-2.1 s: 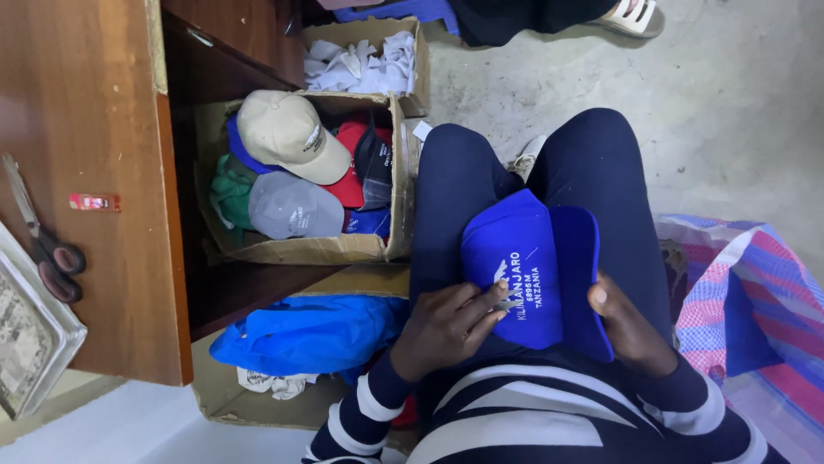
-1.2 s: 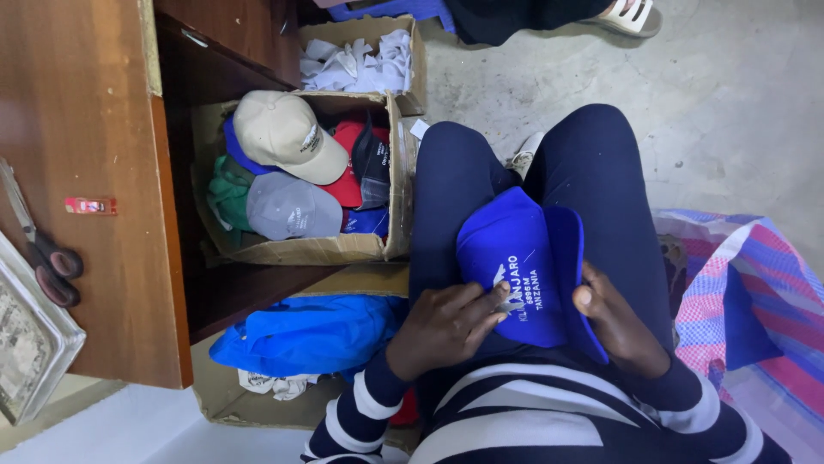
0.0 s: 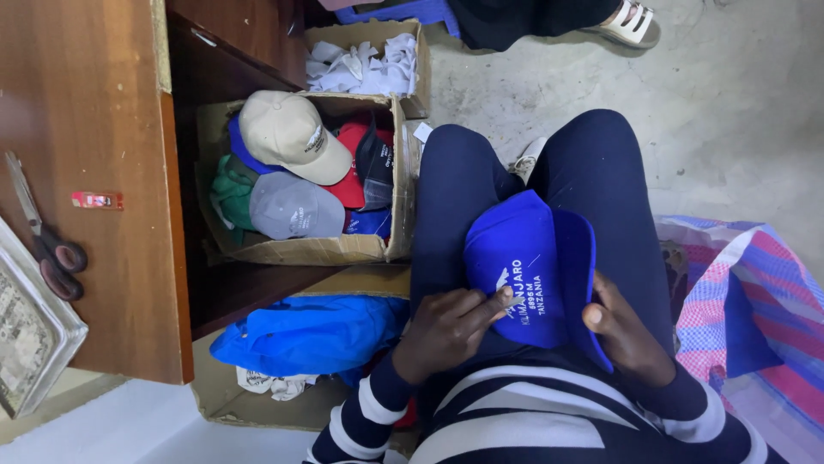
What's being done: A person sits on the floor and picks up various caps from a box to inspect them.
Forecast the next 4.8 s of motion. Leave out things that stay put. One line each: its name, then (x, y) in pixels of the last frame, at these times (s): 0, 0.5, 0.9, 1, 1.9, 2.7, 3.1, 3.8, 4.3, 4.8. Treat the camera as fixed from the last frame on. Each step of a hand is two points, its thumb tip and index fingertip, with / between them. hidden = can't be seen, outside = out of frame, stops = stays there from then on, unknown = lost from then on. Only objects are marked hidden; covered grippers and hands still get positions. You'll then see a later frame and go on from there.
royal blue Kilimanjaro cap: (530, 273) (529, 262) (529, 264) (523, 254) stops
small metal thread snips: (507, 311) (495, 321) (450, 246) (458, 251) (515, 291) (510, 297) (512, 296) (514, 292) (514, 293) (521, 295)
left hand: (503, 312)/(510, 297) (508, 359)/(500, 319) (438, 246)/(438, 204) (465, 294)/(491, 269) (512, 302)/(514, 268) (511, 295)/(516, 270) (510, 300)/(516, 272) (508, 300)/(516, 270) (512, 299)/(519, 269) (518, 306)/(521, 274)
right hand: (578, 301)/(550, 250) (586, 340)/(562, 273) (584, 324)/(555, 273) (581, 325)/(554, 273) (581, 320)/(542, 268) (571, 329)/(542, 264) (572, 332)/(543, 265) (573, 336)/(544, 264) (580, 321)/(556, 252) (576, 317)/(555, 244)

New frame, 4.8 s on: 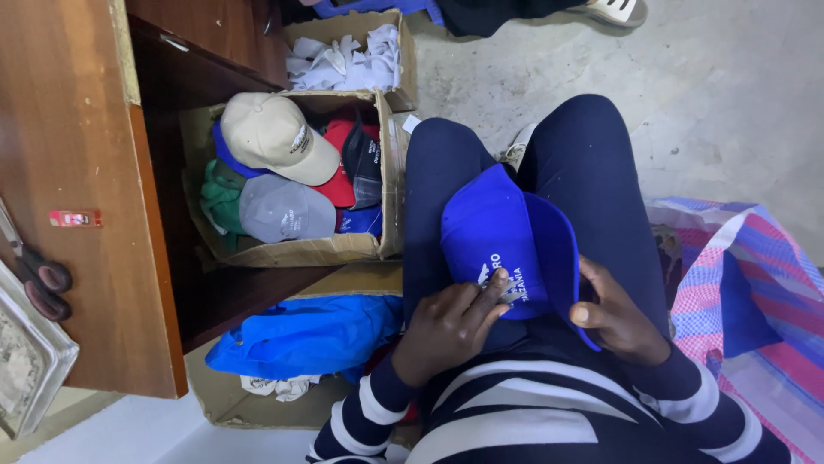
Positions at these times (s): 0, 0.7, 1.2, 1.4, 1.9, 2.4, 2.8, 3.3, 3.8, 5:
royal blue Kilimanjaro cap: (510, 247) (508, 248) (513, 248) (513, 250) (516, 249) (516, 250) (514, 254) (513, 254) (538, 243) (304, 372)
small metal thread snips: (507, 295) (509, 295) (506, 296) (508, 294) (510, 290) (504, 295) (504, 287) (508, 302) (511, 317) hidden
left hand: (505, 305)/(507, 274) (508, 309)/(503, 273) (505, 297)/(509, 275) (504, 302)/(508, 275) (506, 299)/(508, 272) (502, 304)/(503, 271) (502, 299)/(506, 268) (526, 408)/(542, 380) (503, 316)/(518, 263) (300, 340)/(317, 333)
right hand: (563, 315)/(542, 239) (567, 309)/(528, 248) (573, 311)/(534, 246) (570, 312)/(542, 244) (575, 316)/(541, 247) (579, 303)/(558, 242) (577, 292)/(556, 240) (577, 274)/(535, 243) (604, 288)/(553, 247) (456, 277)/(442, 268)

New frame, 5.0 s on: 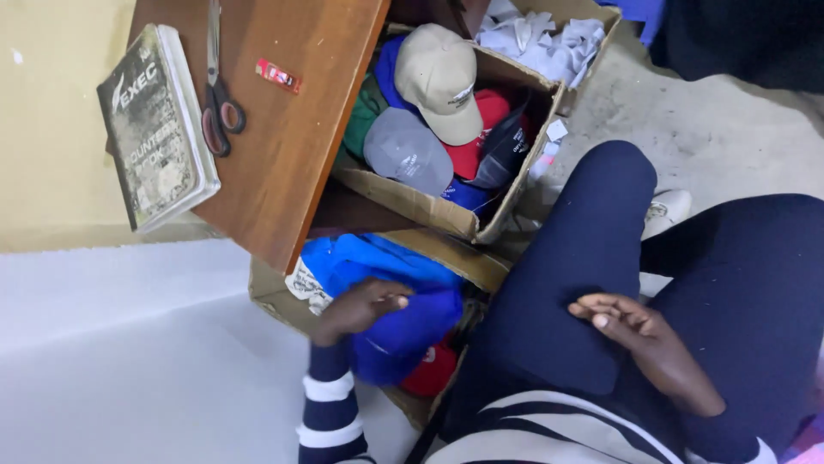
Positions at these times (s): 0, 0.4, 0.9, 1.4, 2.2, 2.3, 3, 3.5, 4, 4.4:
royal blue Kilimanjaro cap: (406, 333) (463, 355) stops
gray Kilimanjaro cap: (407, 152) (407, 160) (416, 164) (648, 335) (687, 316) (698, 313) (695, 325) (705, 325) (684, 325) (669, 323)
left hand: (410, 301)/(420, 301) (417, 190)/(411, 178) (423, 186)/(411, 186) (581, 269)/(575, 270) (648, 356)/(656, 311) (651, 354)/(665, 318) (657, 353)/(675, 332) (667, 352)/(691, 340) (663, 349)/(679, 330) (662, 348)/(681, 334)
right hand: (595, 322)/(578, 304) (604, 312)/(588, 307) (597, 302)/(582, 299) (676, 347)/(655, 290) (796, 352)/(723, 310) (799, 348)/(723, 309) (820, 342)/(736, 311) outside/(744, 322) (803, 343)/(735, 323) (793, 361)/(735, 340)

